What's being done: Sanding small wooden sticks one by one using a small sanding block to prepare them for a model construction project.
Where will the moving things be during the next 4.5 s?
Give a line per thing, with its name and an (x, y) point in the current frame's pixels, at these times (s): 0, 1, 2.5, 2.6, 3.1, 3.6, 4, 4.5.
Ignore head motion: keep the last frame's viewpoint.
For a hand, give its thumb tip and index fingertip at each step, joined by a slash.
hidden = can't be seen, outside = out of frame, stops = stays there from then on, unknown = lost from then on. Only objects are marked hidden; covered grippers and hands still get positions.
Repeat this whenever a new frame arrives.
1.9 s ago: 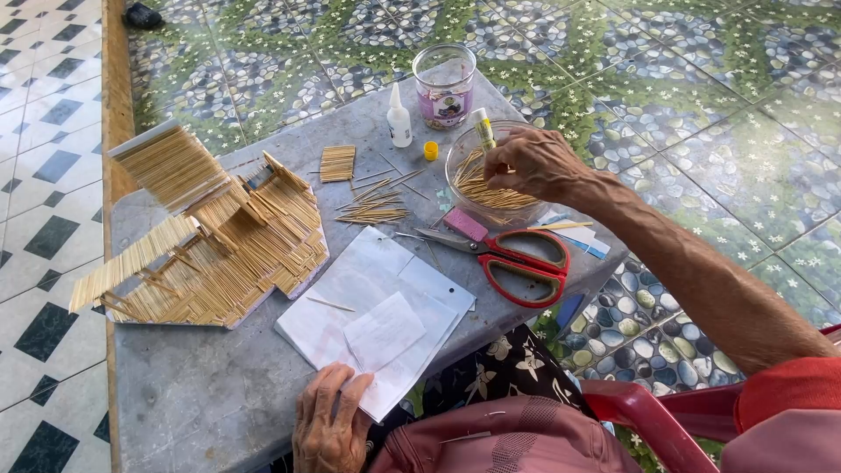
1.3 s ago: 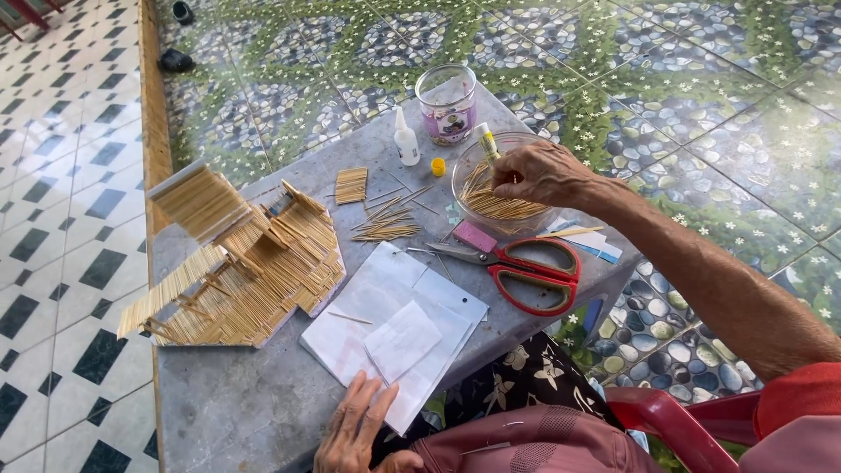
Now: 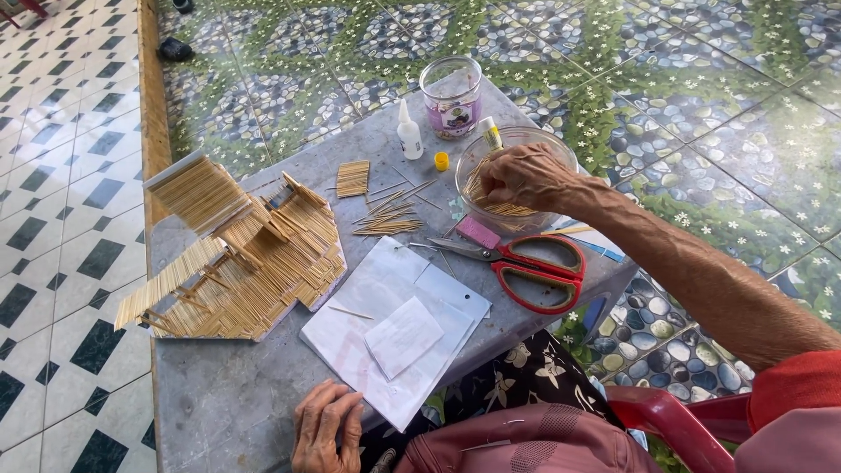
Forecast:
small bunch of wooden sticks: hidden (445, 213) (335, 350) (333, 354) (333, 369) (284, 354) (205, 382) (191, 383)
left hand: (359, 404)/(360, 395) (345, 360)/(351, 343) (346, 366)/(351, 366) (344, 369)/(350, 369) (339, 369)/(346, 371) (301, 369)/(295, 361) (219, 392)/(220, 382) (215, 400)/(210, 387)
right hand: (494, 194)/(497, 194) (447, 206)/(448, 215) (367, 449)/(293, 315) (367, 430)/(296, 329) (360, 421)/(286, 328) (516, 245)/(508, 237) (466, 294)/(459, 289) (496, 252)/(490, 245)

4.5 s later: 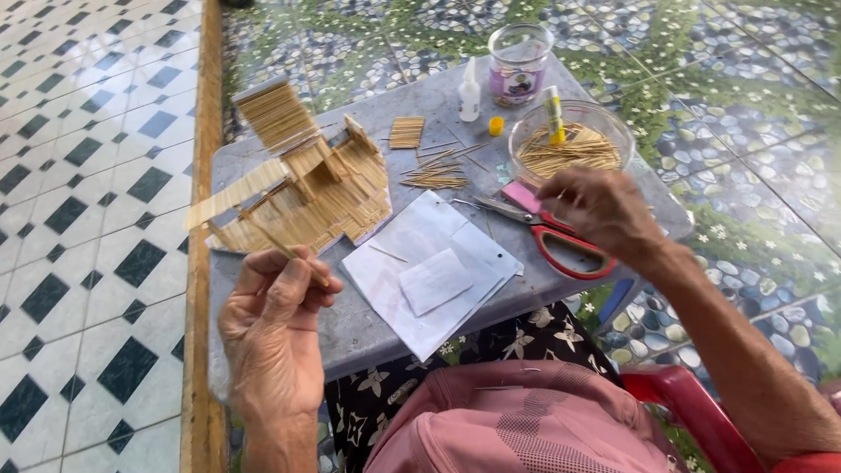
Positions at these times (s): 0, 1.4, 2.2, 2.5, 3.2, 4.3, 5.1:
pink sanding block: (522, 197) (508, 189) (432, 211) (386, 255) (428, 229) (420, 219) (411, 224)
small bunch of wooden sticks: (286, 251) (355, 251) (391, 255) (391, 260) (390, 272) (387, 273) (374, 267)
left hand: (305, 269)/(299, 259) (366, 262)/(367, 259) (402, 270)/(401, 265) (404, 272)/(396, 262) (400, 295)/(395, 284) (397, 295)/(397, 290) (386, 284)/(385, 282)
right hand: (545, 208)/(541, 201) (508, 191)/(533, 194) (452, 235)/(447, 199) (414, 268)/(381, 238) (446, 240)/(438, 207) (441, 230)/(427, 199) (430, 232)/(414, 211)

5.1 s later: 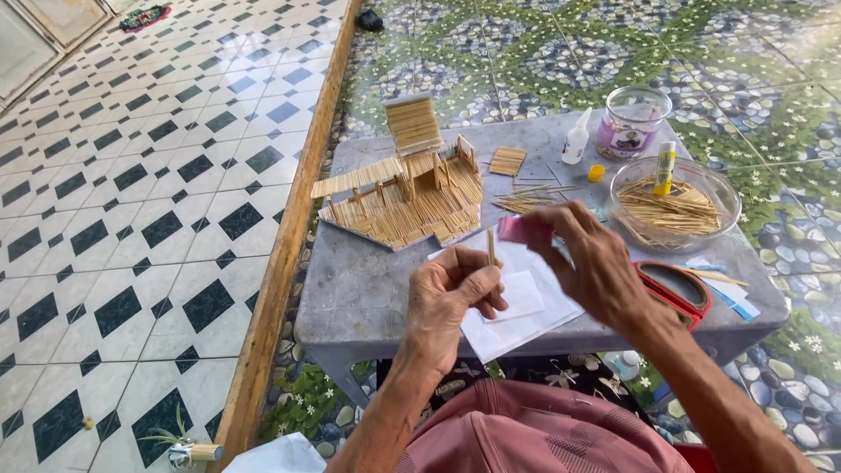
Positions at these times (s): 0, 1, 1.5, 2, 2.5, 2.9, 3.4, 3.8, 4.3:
pink sanding block: (524, 231) (526, 259) (527, 270) (526, 238) (510, 239) (518, 232) (511, 235) (510, 243) (517, 235)
small bunch of wooden sticks: (491, 255) (505, 271) (477, 258) (490, 257) (503, 275) (498, 266) (504, 275) (501, 273) (498, 266)
left hand: (500, 271)/(496, 271) (510, 268)/(508, 263) (488, 256)/(488, 256) (506, 273)/(496, 267) (514, 281)/(509, 275) (509, 281)/(502, 276) stops
right hand: (536, 243)/(529, 221) (505, 275)/(504, 288) (531, 273)/(533, 254) (533, 260)/(530, 227) (536, 244)/(514, 242) (543, 243)/(522, 237) (538, 248)/(514, 241) (540, 252)/(517, 247) (544, 243)/(518, 236)

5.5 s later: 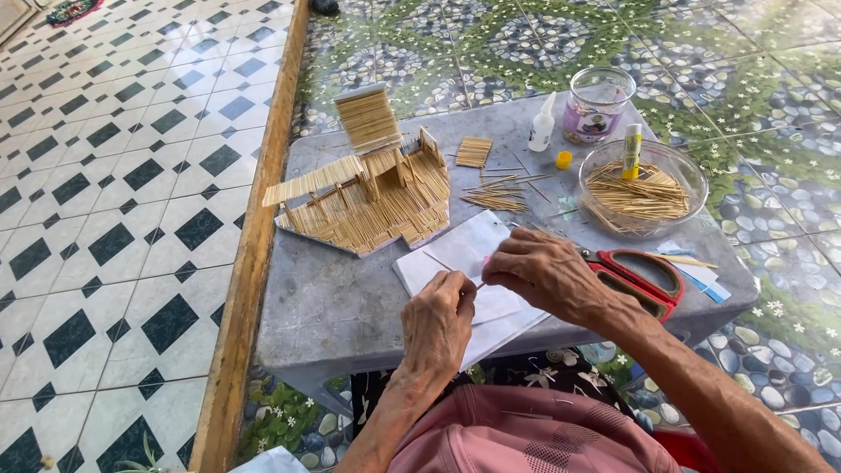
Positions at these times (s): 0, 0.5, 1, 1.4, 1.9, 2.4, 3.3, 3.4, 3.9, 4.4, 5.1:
small bunch of wooden sticks: hidden hidden hidden hidden (632, 165) (514, 239) (482, 248) (480, 249) (457, 280) (422, 271) (427, 275)
left hand: (469, 294)/(470, 294) (461, 276)/(468, 266) (477, 282)/(486, 277) (478, 283)/(487, 277) (485, 287)/(492, 283) (472, 274)/(478, 262) (486, 290)/(480, 296) (484, 286)/(474, 294) (456, 278)/(457, 272) (413, 256)/(420, 254) (420, 268)/(422, 263)
right hand: (484, 281)/(487, 280) (506, 198)/(504, 194) (618, 188)/(619, 183) (618, 185)/(616, 183) (633, 161)/(633, 159) (515, 235)/(515, 243) (483, 266)/(484, 266) (480, 267)/(485, 272) (453, 297)/(456, 301) (453, 305)/(455, 299) (456, 297)/(453, 290)

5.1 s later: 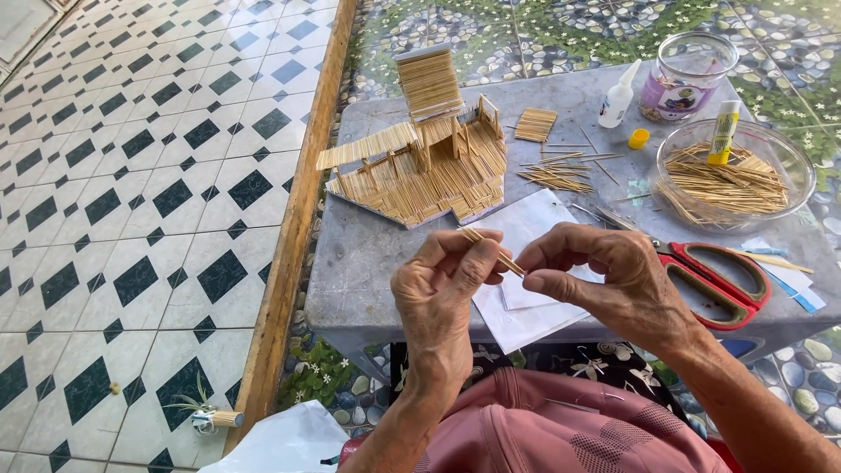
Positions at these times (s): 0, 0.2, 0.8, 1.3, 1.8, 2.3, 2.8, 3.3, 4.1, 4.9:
pink sanding block: (557, 250) (557, 250) (557, 250) (557, 250) (557, 250) (557, 250) (557, 250) (557, 250) (557, 250) (554, 217)
small bunch of wooden sticks: (497, 255) (506, 253) (520, 252) (539, 270) (556, 259) (556, 254) (551, 256) (547, 257) (528, 251) (514, 247)
left hand: (493, 247)/(494, 241) (511, 254)/(506, 251) (532, 260)/(529, 268) (548, 272)/(544, 278) (565, 282)/(561, 278) (562, 281)/(555, 275) (560, 273)/(552, 274) (558, 269)/(548, 270) (538, 261)/(534, 261) (526, 263)/(517, 262)
right hand: (526, 281)/(521, 273) (523, 281)/(528, 285) (548, 329)/(550, 191) (540, 323)/(526, 230) (555, 263)/(554, 259) (554, 258)/(558, 259) (552, 255)/(560, 258) (553, 245)/(561, 256) (559, 236)/(560, 229) (553, 239)/(563, 202)

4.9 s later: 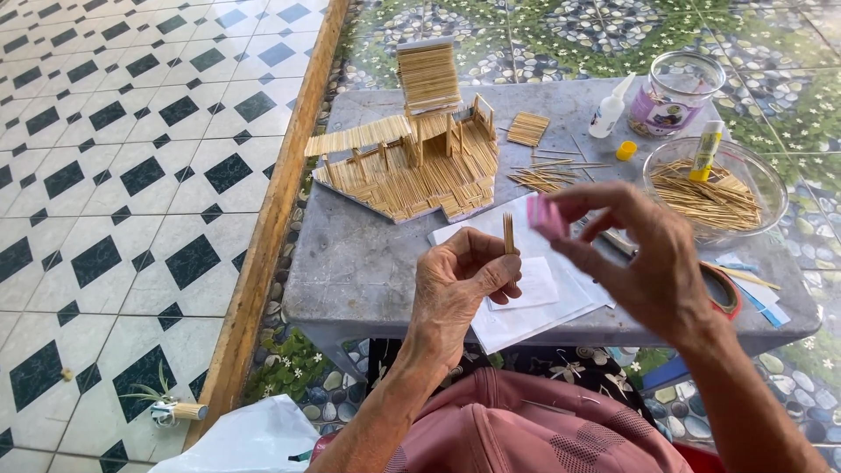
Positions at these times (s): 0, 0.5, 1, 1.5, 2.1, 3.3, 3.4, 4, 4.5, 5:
pink sanding block: (547, 218) (519, 240) (559, 216) (563, 213) (601, 201) (575, 220) (572, 226) (569, 232) (561, 220) (553, 238)
small bunch of wooden sticks: (509, 244) (516, 271) (514, 250) (523, 250) (522, 250) (554, 262) (554, 262) (537, 258) (523, 253) (494, 235)
left hand: (520, 262)/(511, 260) (524, 263)/(523, 266) (521, 264)/(517, 265) (528, 270)/(524, 269) (524, 269)/(522, 269) (548, 279)/(542, 278) (544, 276)/(536, 282) (536, 270)/(538, 269) (532, 272)/(530, 266) (503, 248)/(498, 241)
right hand: (548, 239)/(561, 202) (543, 242)/(531, 224) (569, 231)/(567, 204) (573, 229)/(567, 202) (607, 223)/(605, 188) (599, 242)/(599, 194) (594, 247)/(588, 204) (572, 254)/(574, 222) (580, 231)/(566, 215) (564, 250)/(553, 235)

